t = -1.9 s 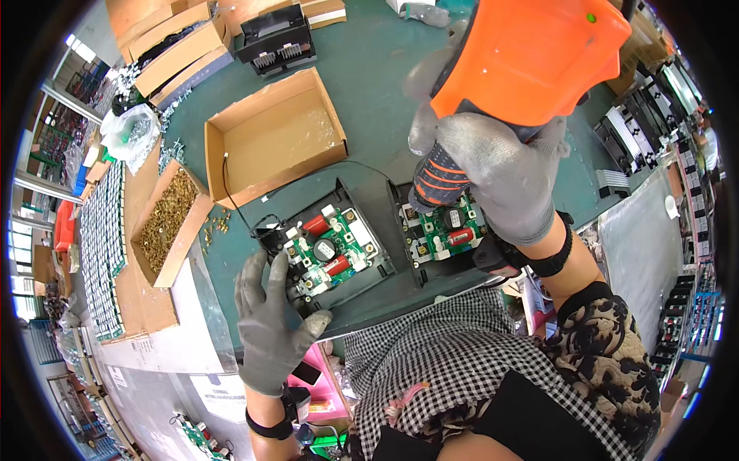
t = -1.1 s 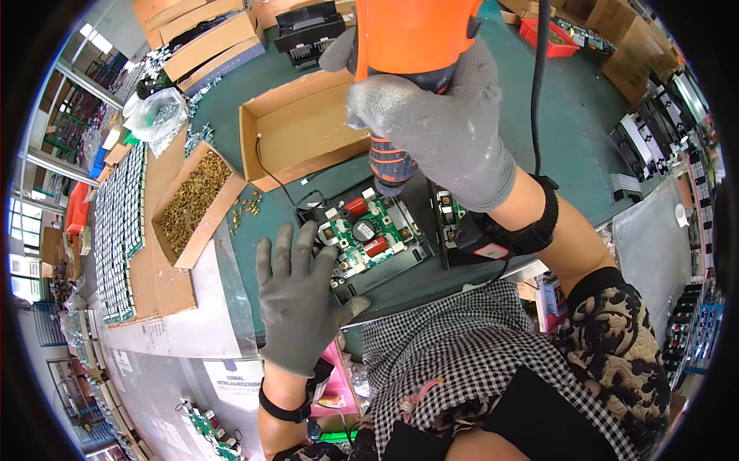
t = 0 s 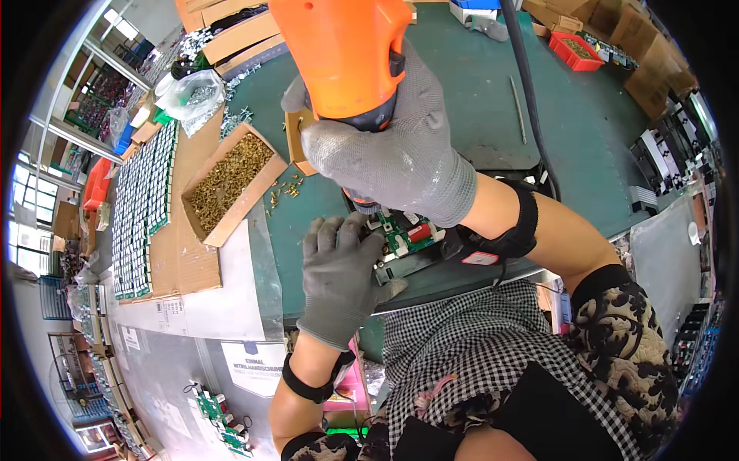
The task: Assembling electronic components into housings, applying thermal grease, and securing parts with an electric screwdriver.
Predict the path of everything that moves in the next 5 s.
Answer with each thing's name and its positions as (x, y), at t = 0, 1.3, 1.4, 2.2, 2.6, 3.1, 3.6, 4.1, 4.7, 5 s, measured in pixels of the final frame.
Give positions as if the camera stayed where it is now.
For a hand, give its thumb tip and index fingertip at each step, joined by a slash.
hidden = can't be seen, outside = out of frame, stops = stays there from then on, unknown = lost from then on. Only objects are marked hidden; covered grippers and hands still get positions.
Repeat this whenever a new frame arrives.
orange electric screwdriver: (352, 81) outside stops
black housing with circuit board: (402, 239) (394, 237) (391, 237) (666, 285) (659, 316) (668, 306) (657, 301) (661, 294) (679, 259) (679, 259)
black housing with circuit board: (520, 182) (497, 226) (500, 239) (669, 299) (679, 350) (669, 350) (662, 321) (672, 274) hidden hidden
left hand: (402, 285)/(377, 239) (413, 191)/(417, 187) (405, 192)/(407, 189) (676, 276)/(679, 278) (658, 317)/(668, 318) (652, 265)/(660, 257) (659, 274)/(660, 267) (674, 274)/(674, 273) (631, 233)/(647, 213) (533, 175)/(535, 139)
right hand: (309, 145)/(315, 84) (528, 230)/(523, 216) (527, 236)/(521, 221) (681, 296)/(681, 295) (676, 329)/(686, 321) (678, 350)/(688, 357) (664, 331)/(678, 327) (673, 281)/(684, 275) (695, 229)/(703, 204) (612, 209)/(609, 165)

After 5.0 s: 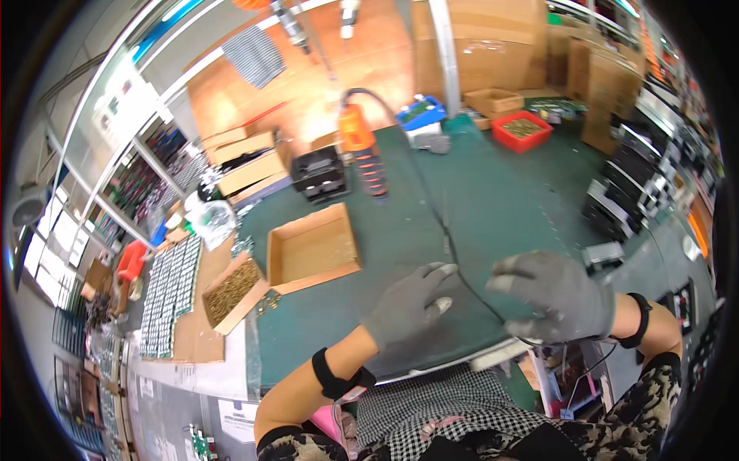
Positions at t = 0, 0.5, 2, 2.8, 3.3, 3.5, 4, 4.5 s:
bundle of black wires with white connectors: hidden hidden (203, 196) (147, 160) (250, 174) (244, 174) (264, 167) (266, 155)
left hand: (447, 301)/(451, 266) (313, 219)/(315, 206) (205, 193)/(198, 203) (135, 171)/(134, 171) (224, 213)/(222, 206) (236, 201)/(233, 180) (235, 213)/(237, 215) (229, 212)/(228, 206)
right hand: (515, 323)/(498, 283) (327, 200)/(328, 164) (373, 186)/(386, 188) (307, 168)/(312, 162) (247, 163)/(245, 178) (243, 167)/(239, 184) (256, 152)/(259, 171) (268, 125)/(253, 156)

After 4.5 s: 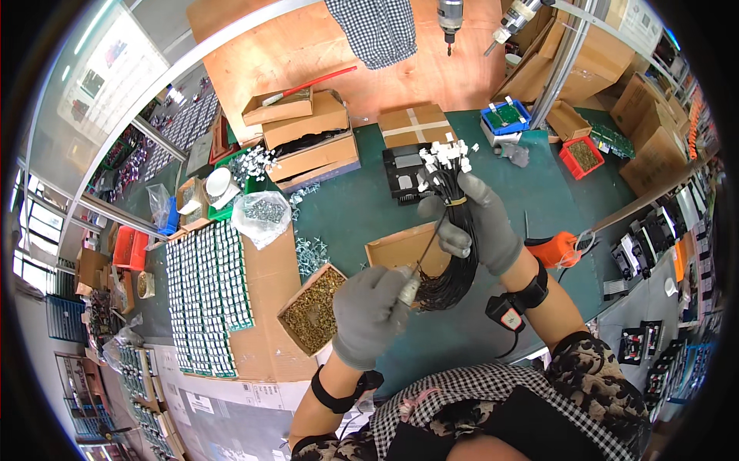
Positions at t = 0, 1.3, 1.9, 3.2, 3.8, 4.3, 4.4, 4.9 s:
bundle of black wires with white connectors: (457, 219) (452, 207) (462, 203) (471, 109) (444, 143) stops
black wire with ring terminal: (424, 254) (413, 311) (446, 306) (247, 277) (292, 277) (368, 311) (351, 314) (353, 296)
black wire with ring terminal: hidden (435, 251) (432, 290) (252, 282) (319, 252) (384, 289) (390, 295) (411, 316)
left hand: (410, 284)/(405, 275) (434, 250)/(434, 248) (441, 275)/(437, 269) (251, 292)/(263, 291) (324, 271)/(331, 266) (395, 322)/(406, 319) (378, 329)/(381, 315) (355, 309)/(381, 293)
right hand: (465, 180)/(424, 203) (455, 178)/(428, 186) (451, 162)/(445, 174) (501, 84)/(496, 87) (448, 151)/(446, 165) (377, 310)/(372, 317) (382, 294)/(375, 295) (402, 332)/(391, 338)

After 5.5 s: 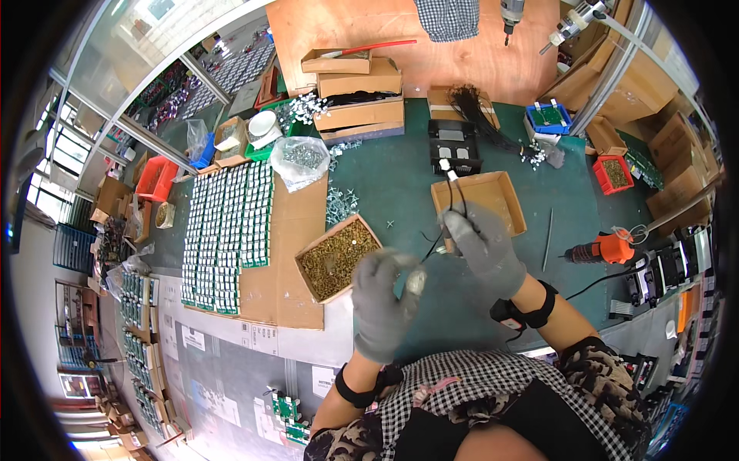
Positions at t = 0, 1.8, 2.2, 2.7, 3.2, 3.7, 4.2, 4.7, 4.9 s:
black wire with ring terminal: (434, 244) (339, 394) (288, 439) (294, 454) outside outside outside outside outside
black wire with ring terminal: (439, 240) (342, 394) (289, 438) (294, 453) outside outside outside outside outside
red-handled grease brush: hidden hidden (174, 439) (174, 439) (174, 439) (174, 439) (166, 435) (167, 438) outside
left hand: (424, 276)/(405, 250) (338, 392)/(360, 397) (283, 439)/(304, 440) (291, 450)/(309, 448) outside outside outside outside outside
right hand: (448, 222)/(445, 227) (334, 391)/(340, 383) (282, 431)/(284, 427) (277, 445)/(282, 438) outside/(295, 456) outside (179, 437)/(171, 434) (167, 435)/(166, 432) outside

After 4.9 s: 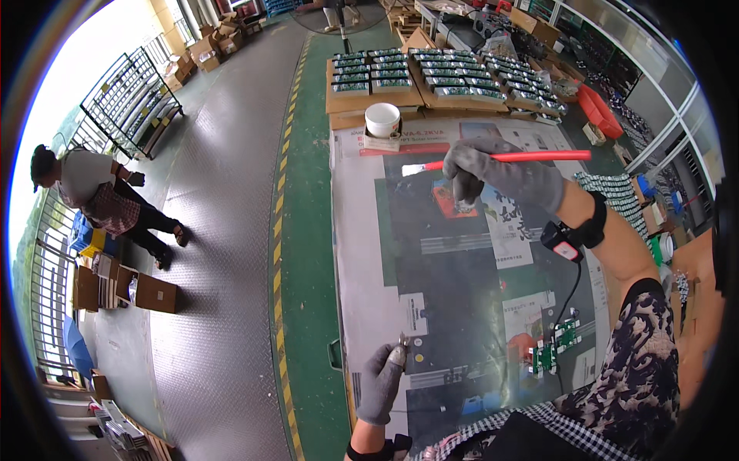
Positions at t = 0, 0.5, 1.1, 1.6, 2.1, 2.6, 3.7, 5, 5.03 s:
black wire with ring terminal: (400, 349) (447, 382) (464, 391) (464, 389) (466, 380) (428, 353) (380, 350) (666, 370) (662, 374)
black wire with ring terminal: (403, 349) (462, 395) (479, 404) (480, 399) (482, 388) (438, 355) (383, 343) (670, 376) (666, 380)
red-handled grease brush: (497, 159) (591, 340) (596, 353) (593, 348) (597, 344) (558, 267) (406, 101) hidden hidden
left hand: (401, 350)/(410, 349) (458, 390)/(464, 387) (472, 405)/(476, 396) (471, 401)/(476, 393) (468, 393)/(471, 386) (430, 359)/(435, 359) (380, 346)/(387, 349) (669, 377)/(671, 375) (665, 381)/(666, 379)
right hand: (456, 160)/(457, 177) (576, 345)/(555, 349) (585, 359)/(569, 364) (585, 356)/(568, 362) (584, 367)/(565, 374) (544, 279)/(523, 279) (413, 131)/(405, 124) (594, 446)/(595, 440) (590, 450)/(590, 444)

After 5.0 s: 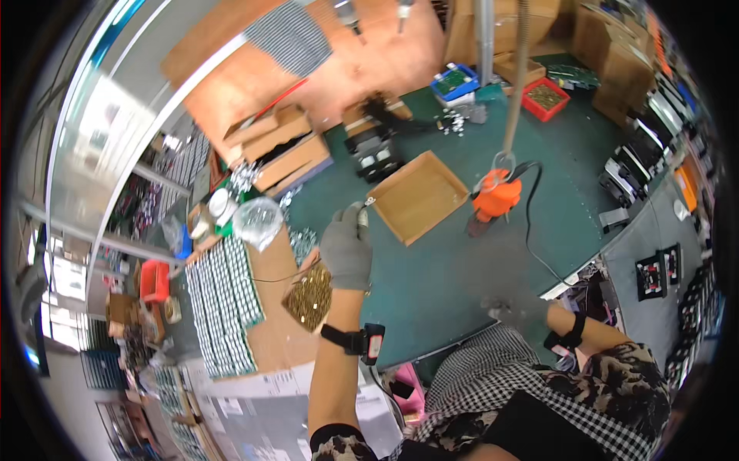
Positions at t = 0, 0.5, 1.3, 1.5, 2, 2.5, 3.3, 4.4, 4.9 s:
black wire with ring terminal: (356, 217) (376, 215) (401, 213) stops
black wire with ring terminal: (359, 217) (382, 225) (408, 235) stops
empty black housing with white pads: (373, 152) (373, 152) (373, 152) (373, 152) (373, 152) (361, 150) (449, 304) (435, 298) (449, 279)
empty black housing with white pads: hidden hidden hidden hidden hidden (393, 171) (465, 140) (509, 264) (509, 264)
left hand: (361, 219)/(359, 209) (427, 231)/(427, 217) (453, 316)/(449, 303) (468, 306)/(462, 294) (387, 203)/(379, 186) (358, 186)/(356, 178) (425, 329)/(433, 323) (439, 322)/(434, 307) (341, 437)/(305, 438)
right hand: (494, 313)/(487, 305) (559, 346)/(554, 347) (516, 341)/(516, 343) (522, 328)/(522, 330) (569, 318)/(566, 324) (508, 140)/(501, 133) (491, 156)/(484, 149) (537, 239)/(532, 243) unknown

